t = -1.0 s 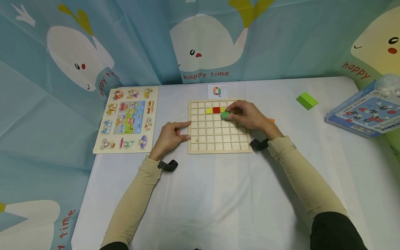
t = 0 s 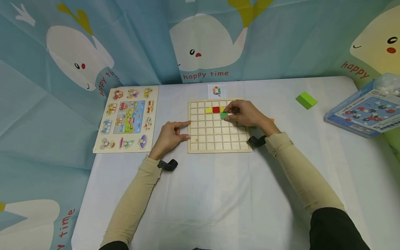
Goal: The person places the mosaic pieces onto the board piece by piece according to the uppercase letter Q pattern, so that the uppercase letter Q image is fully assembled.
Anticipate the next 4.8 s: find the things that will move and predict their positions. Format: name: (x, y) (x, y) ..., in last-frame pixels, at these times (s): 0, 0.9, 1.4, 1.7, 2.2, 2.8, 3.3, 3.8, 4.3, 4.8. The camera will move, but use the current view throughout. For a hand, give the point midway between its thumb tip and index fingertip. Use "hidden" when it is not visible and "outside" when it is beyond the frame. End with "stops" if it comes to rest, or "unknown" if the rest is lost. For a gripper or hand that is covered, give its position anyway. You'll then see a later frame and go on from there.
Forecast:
green square tile: hidden hidden (253, 125) (253, 125) (253, 125) (253, 122) (255, 116) (253, 112) (245, 110) (238, 111)
right hand: (234, 116) (234, 116) (255, 120) (263, 123) (264, 126) (263, 123) (266, 116) (263, 111) (255, 110) (249, 110)

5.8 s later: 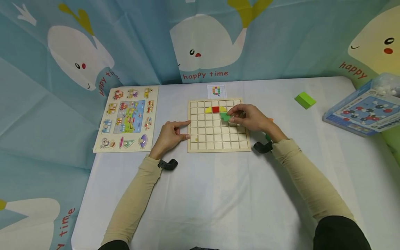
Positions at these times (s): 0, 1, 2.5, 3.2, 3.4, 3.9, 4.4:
right hand: (237, 118) (235, 122) (235, 123) (235, 123) (236, 122) (239, 121) (263, 113)

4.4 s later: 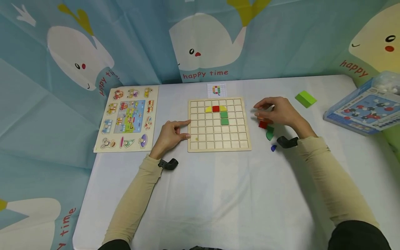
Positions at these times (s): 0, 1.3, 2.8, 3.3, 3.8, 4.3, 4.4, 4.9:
orange square tile: (261, 117) (260, 117) (257, 109) (247, 106) (236, 107) (223, 108) (220, 109) (212, 111)
right hand: (263, 112) (271, 117) (268, 109) (257, 106) (246, 106) (233, 108) (231, 109) (222, 112)

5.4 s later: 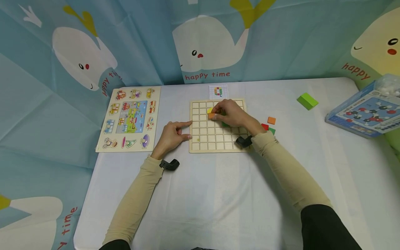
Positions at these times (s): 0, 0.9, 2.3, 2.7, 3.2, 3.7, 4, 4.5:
orange square tile: (271, 120) (271, 120) (271, 120) (271, 120) (272, 121) (272, 120) (271, 117) (257, 113)
right hand: (220, 116) (219, 117) (268, 113) (279, 118) (284, 122) (283, 122) (282, 120) (268, 114)

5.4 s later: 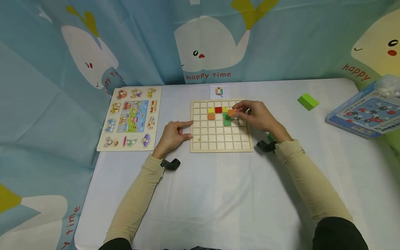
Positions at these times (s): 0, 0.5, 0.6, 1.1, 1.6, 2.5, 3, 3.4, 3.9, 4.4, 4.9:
orange square tile: (232, 112) (223, 114) (221, 114) (213, 119) (211, 123) stops
right hand: (242, 112) (233, 114) (232, 114) (224, 119) (221, 122) (222, 123) (241, 120) (269, 123) (281, 131) (282, 133) (283, 133)

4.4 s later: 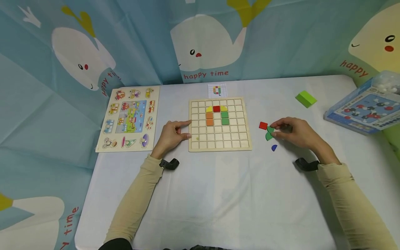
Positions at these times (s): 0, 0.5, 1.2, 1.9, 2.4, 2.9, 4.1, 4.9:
green quarter-circle tile: (271, 129) (271, 130) (271, 127) (263, 121) (247, 117) (234, 114) (211, 128) (210, 129)
right hand: (281, 131) (281, 131) (281, 128) (276, 122) (259, 117) (245, 115) (222, 127) (220, 130)

